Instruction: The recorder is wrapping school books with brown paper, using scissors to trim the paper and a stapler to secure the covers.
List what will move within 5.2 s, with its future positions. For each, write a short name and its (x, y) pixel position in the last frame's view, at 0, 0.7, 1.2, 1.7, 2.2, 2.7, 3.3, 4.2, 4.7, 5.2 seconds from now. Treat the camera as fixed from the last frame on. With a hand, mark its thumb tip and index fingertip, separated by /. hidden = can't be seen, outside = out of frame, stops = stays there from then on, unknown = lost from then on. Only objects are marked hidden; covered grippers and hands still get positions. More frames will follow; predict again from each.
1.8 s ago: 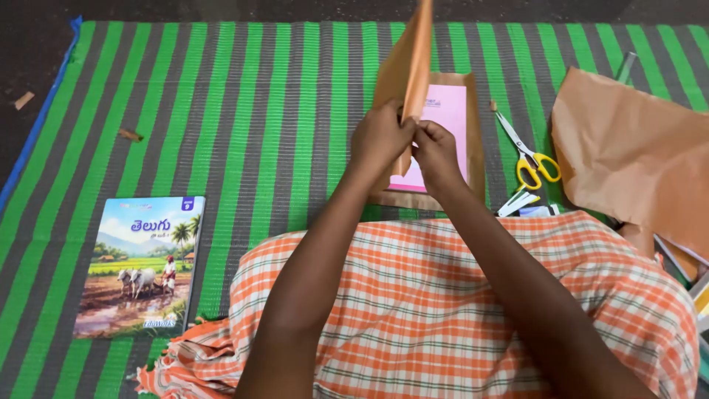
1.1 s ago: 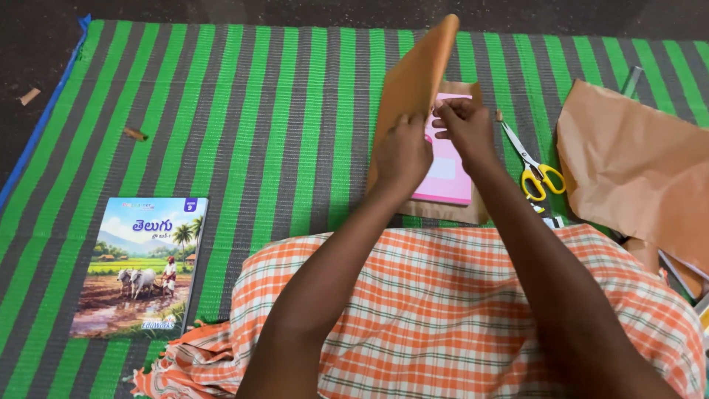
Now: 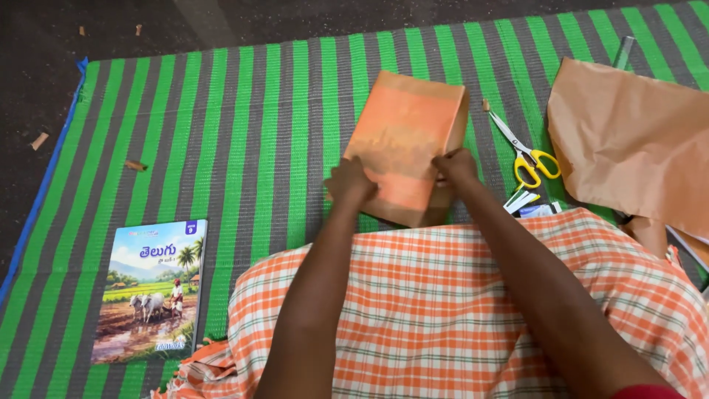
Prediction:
pink book in brown paper cover: (403, 147) (391, 155) (388, 152) (385, 154) (387, 151) stops
left hand: (378, 190)/(356, 166) (365, 144)/(338, 123) (357, 91)/(335, 89) (372, 171)/(357, 184) (372, 173)/(370, 179) (372, 174)/(372, 174) (376, 168)/(377, 174) (379, 167)/(377, 173) (377, 165)/(377, 172) (373, 166)/(376, 171)
right hand: (434, 160)/(439, 166) (396, 189)/(397, 190) (381, 185)/(376, 188) (398, 176)/(397, 183) (398, 174)/(406, 178) (401, 172)/(409, 176) (396, 170)/(399, 175) (434, 169)/(441, 172) (408, 171)/(403, 178) (395, 172)/(396, 174)

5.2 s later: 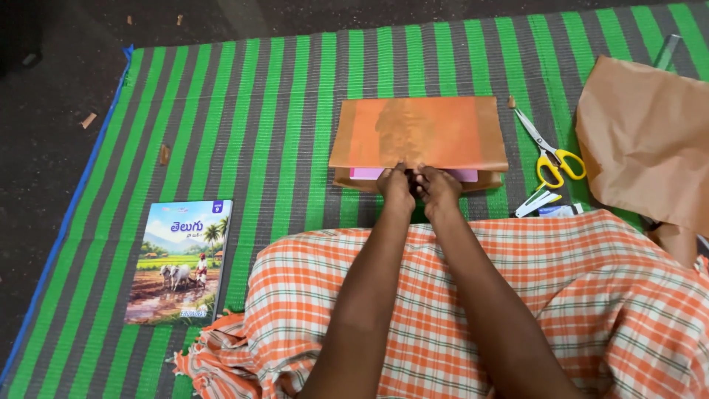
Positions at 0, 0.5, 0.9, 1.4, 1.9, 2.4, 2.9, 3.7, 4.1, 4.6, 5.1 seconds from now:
left hand: (401, 159)/(403, 164) (339, 158)/(343, 153) (377, 163)/(375, 167) (372, 167)/(364, 167) (348, 164)/(350, 164) (353, 170)/(343, 168) (354, 172)/(346, 166) (354, 176)/(337, 152) (386, 172)/(389, 141) (409, 182)/(400, 145) (395, 182)/(385, 140)
right hand: (422, 165)/(423, 167) (422, 166)/(421, 167) (422, 165)/(421, 167) (465, 167)/(474, 169) (502, 163)/(490, 165) (480, 176)/(483, 172) (478, 176)/(483, 165) (475, 179)/(483, 165) (474, 182)/(510, 133) (423, 182)/(437, 151) (449, 183)/(453, 153)

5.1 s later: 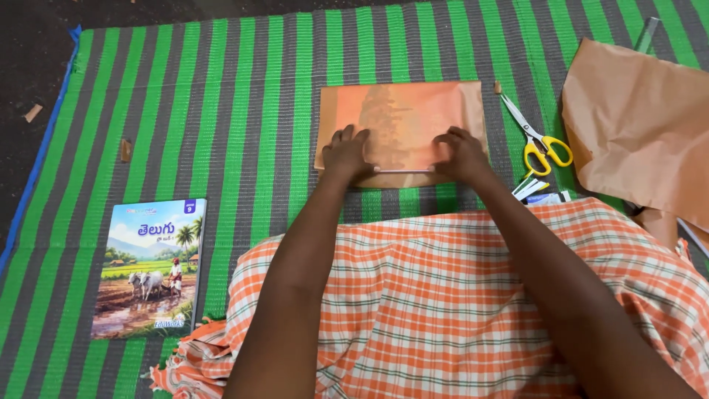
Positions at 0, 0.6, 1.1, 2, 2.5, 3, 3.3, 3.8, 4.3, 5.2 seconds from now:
left hand: (378, 173)/(366, 129) (362, 152)/(348, 142) (391, 168)/(394, 176) (389, 163)/(394, 171) (385, 159)/(390, 166) (382, 156)/(381, 162) (381, 155)/(376, 159) (376, 157)/(369, 158) (329, 153)/(331, 157) (337, 161)/(327, 154)
right hand: (433, 172)/(436, 141) (454, 155)/(464, 139) (417, 174)/(414, 173) (417, 166)/(412, 171) (418, 167)/(412, 171) (420, 156)/(419, 161) (419, 159)/(420, 161) (454, 151)/(455, 154) (473, 154)/(473, 157) (469, 162)/(476, 157)

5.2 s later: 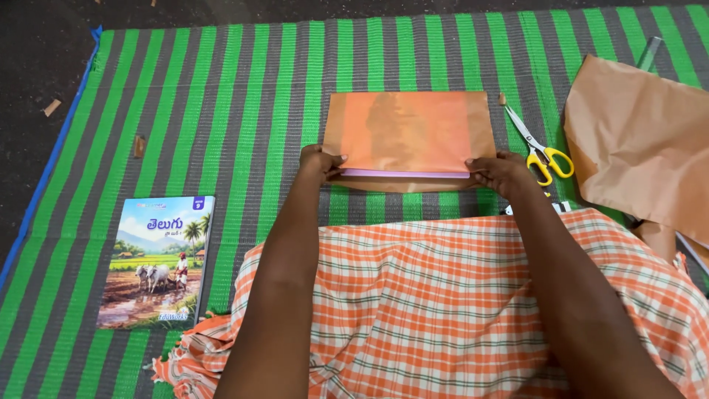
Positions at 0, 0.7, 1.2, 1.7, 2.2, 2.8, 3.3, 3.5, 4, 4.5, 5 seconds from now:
left hand: (344, 157)/(335, 151) (376, 172)/(370, 128) (361, 168)/(374, 151) (344, 158)/(355, 147) (357, 173)/(361, 148) (341, 159)/(345, 154) (343, 163)/(348, 155) (342, 163)/(349, 155) (342, 158)/(344, 154) (371, 149)/(354, 113) (381, 163)/(366, 139)
right hand: (470, 162)/(477, 158) (470, 161)/(479, 151) (474, 151)/(482, 140) (438, 158)/(455, 129) (440, 167)/(435, 162) (475, 170)/(476, 154) (474, 175)/(471, 163) (473, 178)/(469, 166) (475, 178)/(471, 168) (469, 151)/(479, 126) (416, 192)/(425, 156)

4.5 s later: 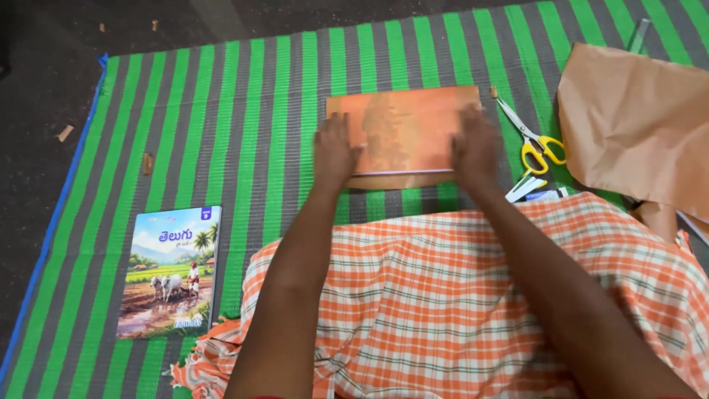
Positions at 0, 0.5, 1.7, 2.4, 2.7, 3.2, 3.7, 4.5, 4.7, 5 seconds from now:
pink book in brown paper cover: (403, 134) (400, 128) (404, 139) (399, 122) (402, 119) (403, 121) (404, 121) (405, 120) (406, 122) (399, 113)
yellow and silver stapler: (525, 187) (525, 187) (517, 160) (466, 120) (473, 120) (485, 123) (489, 120) (501, 111) (532, 87) (535, 91)
left hand: (363, 146)/(344, 111) (374, 160)/(358, 137) (381, 171)/(361, 144) (440, 146)/(451, 153) (435, 147)/(443, 155) (436, 148)/(443, 157) (435, 145)/(445, 154) (434, 127)/(436, 139) (434, 99)/(428, 106) (426, 69)/(422, 75)
right hand: (459, 141)/(467, 116) (410, 186)/(417, 149) (504, 169)/(519, 164) (463, 137)/(470, 112) (471, 137)/(478, 112) (480, 140)/(491, 113) (484, 137)/(496, 112) (491, 126)/(506, 102) (512, 99)/(528, 85) (512, 97)/(531, 87)

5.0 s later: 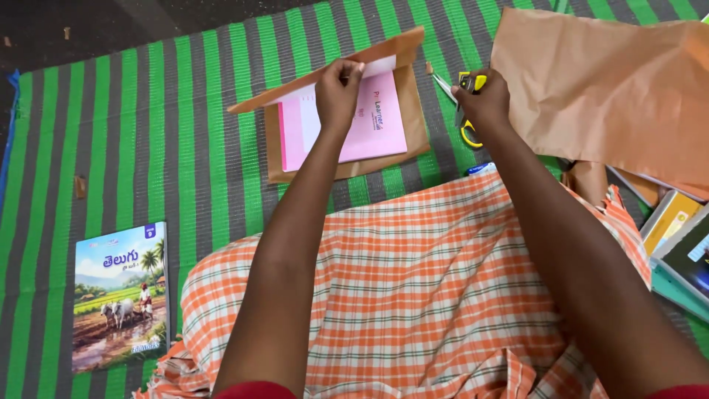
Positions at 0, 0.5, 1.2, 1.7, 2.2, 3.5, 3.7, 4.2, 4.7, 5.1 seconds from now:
pink book in brown paper cover: (341, 113) (348, 118) (354, 121) (357, 125) (356, 128) (355, 129) (355, 131) (366, 125) stops
yellow and silver stapler: (471, 84) (453, 120) (437, 153) (424, 160) (422, 155) (417, 155) (418, 158) (421, 154) (378, 162) (375, 166)
left hand: (363, 65)/(360, 71) (369, 93)/(371, 97) (396, 130)/(396, 131) (400, 137)/(401, 143) (400, 141)/(399, 149) (395, 142)/(397, 150) (396, 144)/(398, 151) (322, 147)/(319, 149) (343, 148)/(342, 158) (347, 152)/(344, 155)
right hand: (454, 88)/(472, 77) (435, 96)/(439, 107) (444, 127)/(431, 142) (426, 130)/(417, 148) (419, 128)/(419, 144) (410, 130)/(415, 138) (411, 132)/(418, 140) (421, 123)/(412, 141) (375, 137)/(375, 152) (372, 140)/(371, 150)

